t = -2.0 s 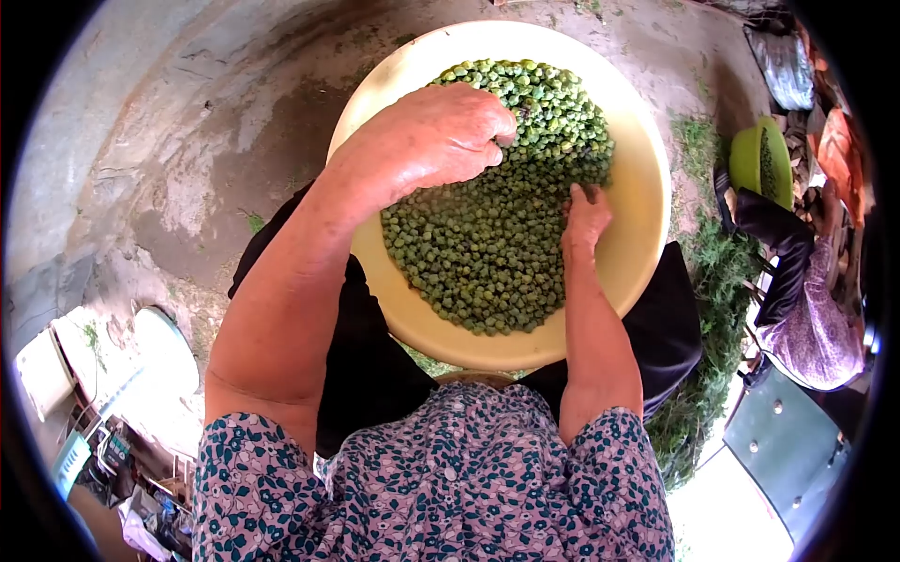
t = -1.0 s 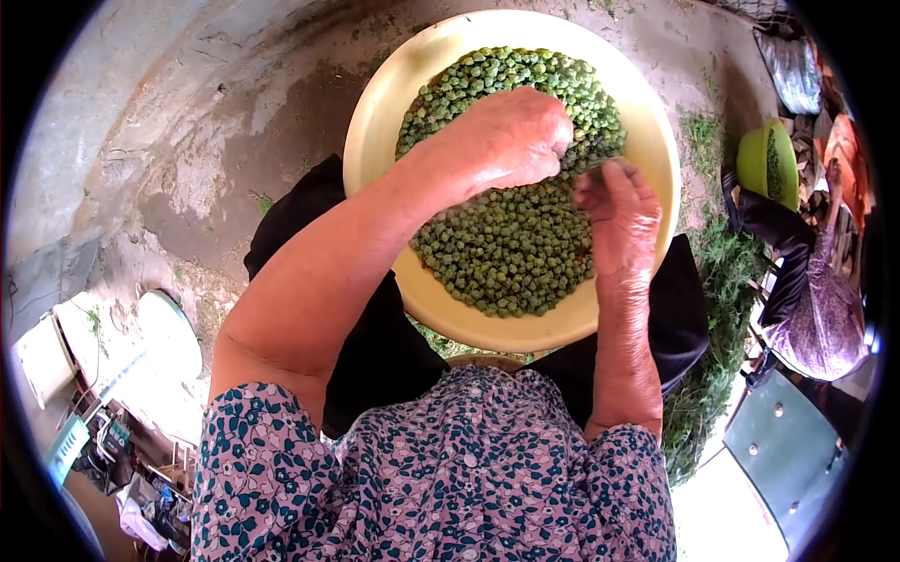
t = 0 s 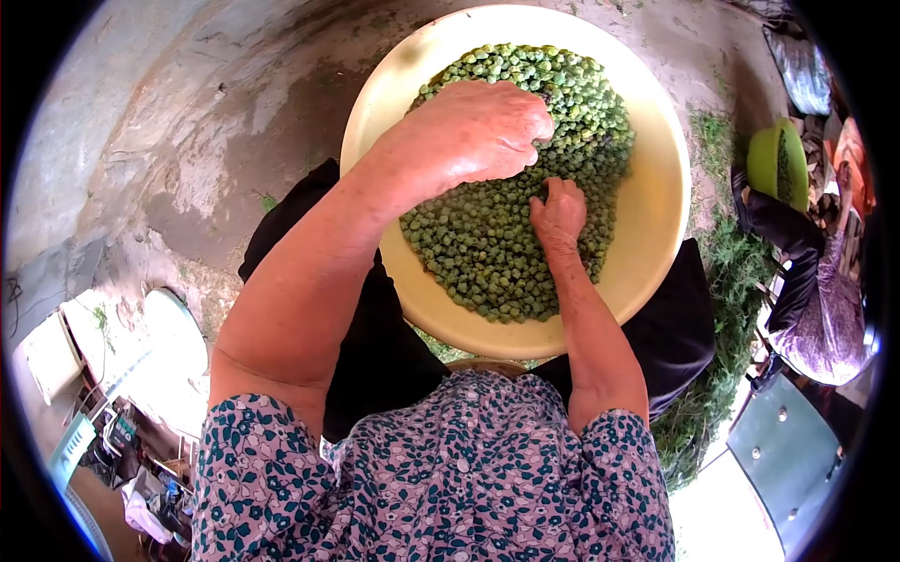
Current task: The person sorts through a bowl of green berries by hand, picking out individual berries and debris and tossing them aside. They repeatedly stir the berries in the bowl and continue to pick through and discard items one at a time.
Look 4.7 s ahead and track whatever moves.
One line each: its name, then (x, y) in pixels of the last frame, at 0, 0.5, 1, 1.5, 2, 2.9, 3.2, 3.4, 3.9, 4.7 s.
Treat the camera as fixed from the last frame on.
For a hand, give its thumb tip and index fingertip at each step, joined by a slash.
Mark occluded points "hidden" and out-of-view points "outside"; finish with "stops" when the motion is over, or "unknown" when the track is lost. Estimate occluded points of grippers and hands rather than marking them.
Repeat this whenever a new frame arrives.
pile of green berries: (516, 187) (516, 193) (516, 193) (516, 193) (516, 193) (510, 168) (509, 175) stops
left hand: (523, 153)/(530, 137) (527, 162)/(522, 151) (528, 257)/(526, 258) (476, 277)/(481, 271) (483, 276)/(485, 267) (502, 253)/(510, 246) (460, 229)/(462, 217) (469, 234)/(471, 223) (475, 237)/(476, 225) (518, 275)/(524, 273)
right hand: (538, 199)/(548, 186) (547, 203)/(548, 195) (526, 269)/(532, 259) (505, 291)/(514, 282) (708, 275)/(712, 263) (474, 200)/(494, 172) (462, 259)/(454, 238) (524, 221)/(526, 209) (545, 174)/(550, 164) (535, 270)/(529, 267)

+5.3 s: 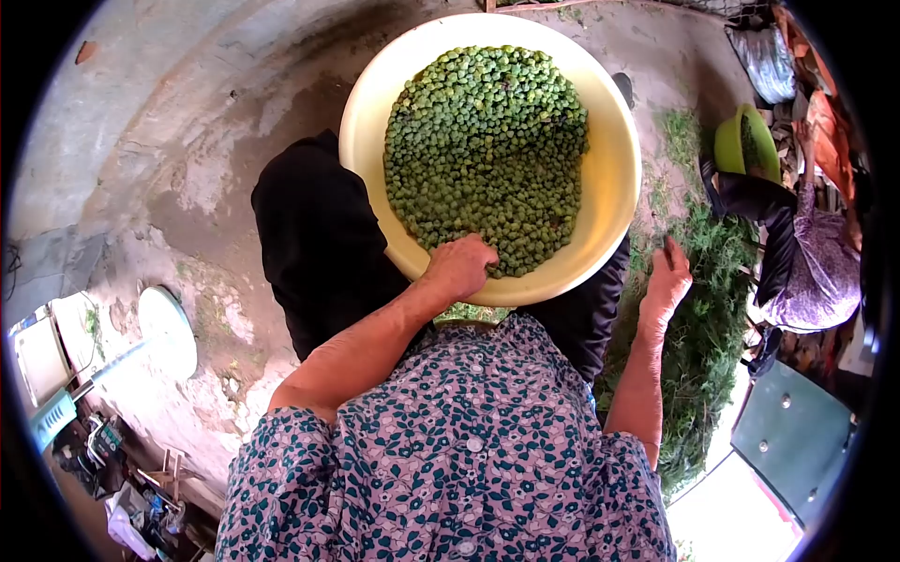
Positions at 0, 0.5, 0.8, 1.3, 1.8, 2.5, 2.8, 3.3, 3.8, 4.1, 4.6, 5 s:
left hand: (481, 267)/(491, 265) (496, 284)/(498, 279) (502, 287)/(504, 280) (489, 233)/(477, 201) (500, 240)/(498, 231) (490, 286)/(493, 266) (504, 292)/(505, 272) (507, 292)/(511, 270) (503, 228)/(500, 213) (509, 243)/(508, 241) (499, 280)/(501, 268) (511, 287)/(510, 273)
right hand: (661, 247)/(664, 235) (517, 185)/(518, 184) (492, 185)/(499, 182) (507, 203)/(507, 205) (518, 219)/(511, 222) (600, 187)/(594, 174) (584, 178)/(583, 169) (544, 201)/(547, 195) (536, 207)/(532, 207) (518, 233)/(515, 234) (650, 211)/(654, 197) (556, 150)/(559, 150)

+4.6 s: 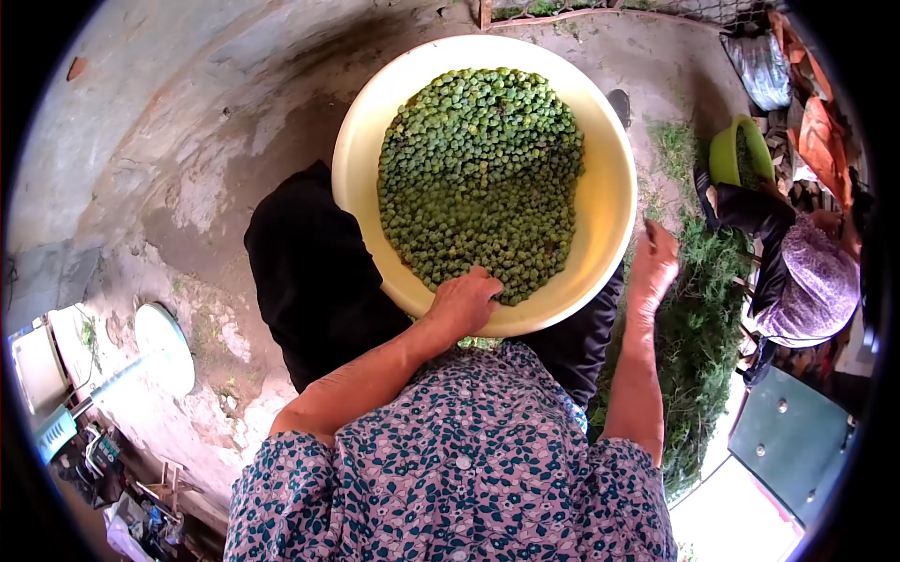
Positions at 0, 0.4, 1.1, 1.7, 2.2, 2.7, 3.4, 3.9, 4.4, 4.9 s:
left hand: (493, 306)/(496, 294) (505, 314)/(504, 299) (503, 321)/(503, 306) (506, 323)/(505, 309) (508, 319)/(508, 305) (498, 278)/(498, 269) (507, 293)/(509, 283) (503, 330)/(501, 321) (506, 328)/(505, 316) (506, 291)/(509, 273)
right hand: (645, 235)/(648, 221) (551, 171)/(554, 170) (517, 205)/(518, 204) (570, 175)/(570, 168) (525, 176)/(532, 181) (666, 212)/(647, 220) (493, 192)/(490, 174) (499, 209)/(499, 200) (543, 170)/(545, 174) (551, 191)/(547, 192)

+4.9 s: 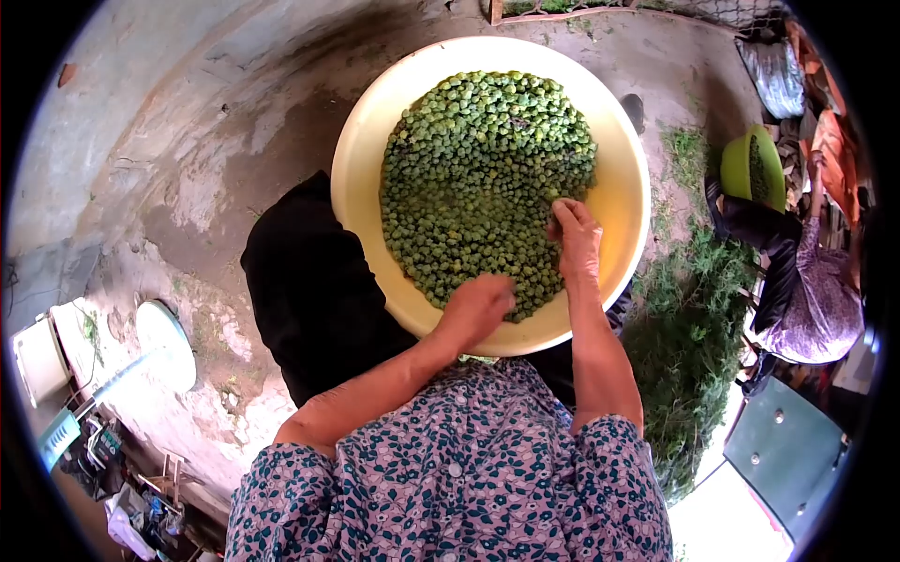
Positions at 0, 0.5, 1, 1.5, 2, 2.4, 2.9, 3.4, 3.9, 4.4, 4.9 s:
left hand: (509, 304)/(512, 286) (504, 286)/(507, 278) (503, 291)/(506, 285) (492, 311)/(498, 298) (502, 318)/(506, 309) (515, 321)/(518, 313) (516, 323)/(519, 314) (518, 322)/(522, 315) (521, 323)/(522, 315) (521, 324)/(524, 315) (443, 202)/(453, 183)
right hand: (558, 203)/(554, 203) (512, 295)/(513, 288) (512, 306)/(513, 302) (599, 283)/(598, 279) (596, 227)/(595, 214) (538, 192)/(542, 163) (509, 213)/(506, 199) (523, 162)/(529, 161) (520, 163)/(526, 166) (512, 159)/(516, 163) (507, 195)/(507, 193)

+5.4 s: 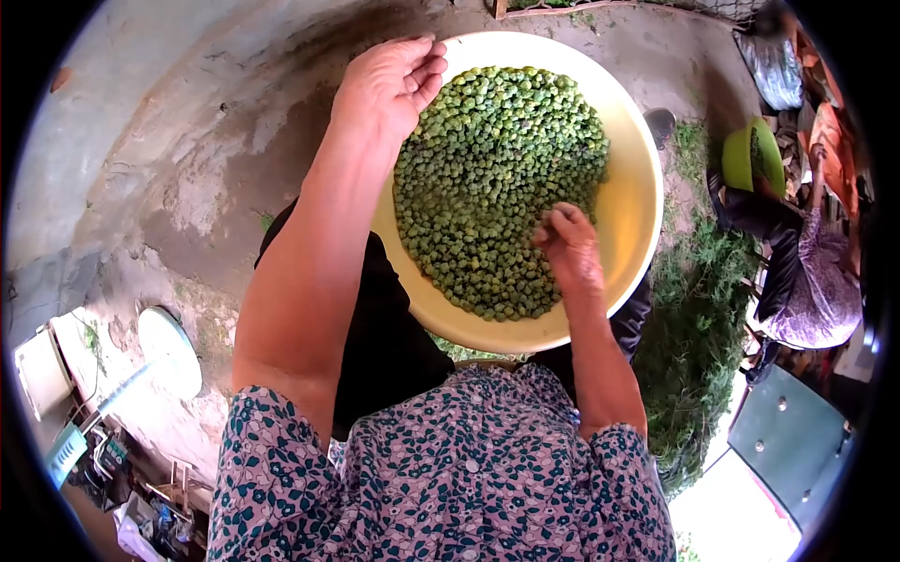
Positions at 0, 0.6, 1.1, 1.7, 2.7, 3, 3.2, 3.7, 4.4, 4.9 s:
left hand: (427, 39)/(430, 38) (423, 4)/(426, 2) (436, 5)/(438, 3) (445, 4)/(446, 4) (438, 1)/(441, 1) outside outside outside (439, 3)/outside outside
right hand: (556, 210)/(557, 210) (540, 182)/(546, 163) (482, 238)/(479, 220) (483, 204)/(497, 179) (494, 192)/(490, 174) (483, 164)/(478, 150) (469, 189)/(468, 179) (467, 205)/(470, 204) (694, 192)/(702, 187) (444, 212)/(461, 181)

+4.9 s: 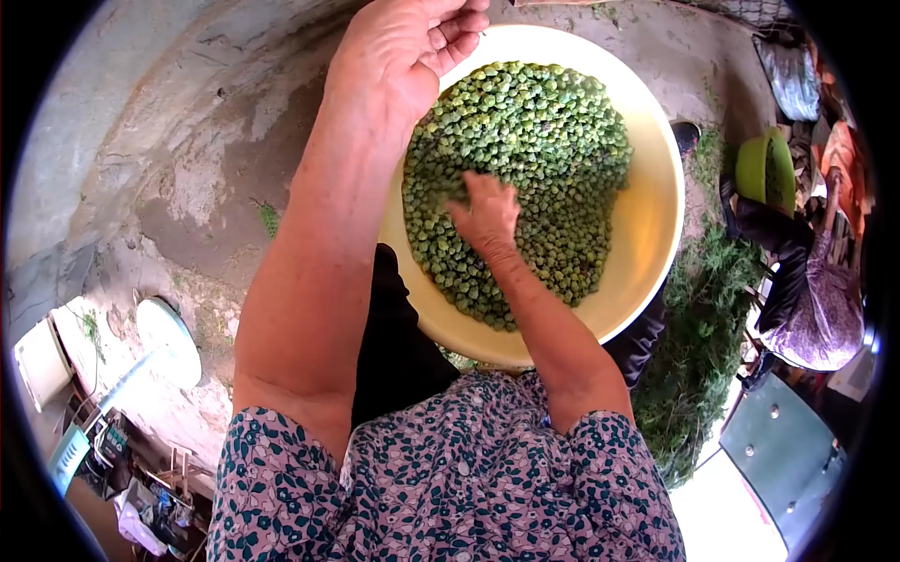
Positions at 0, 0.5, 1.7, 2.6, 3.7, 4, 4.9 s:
right hand: (448, 210)/(468, 177) (484, 319)/(481, 289) (540, 228)/(542, 215) (460, 271)/(466, 243) (473, 229)/(484, 203) (507, 216)/(511, 196) (524, 203)/(528, 188)

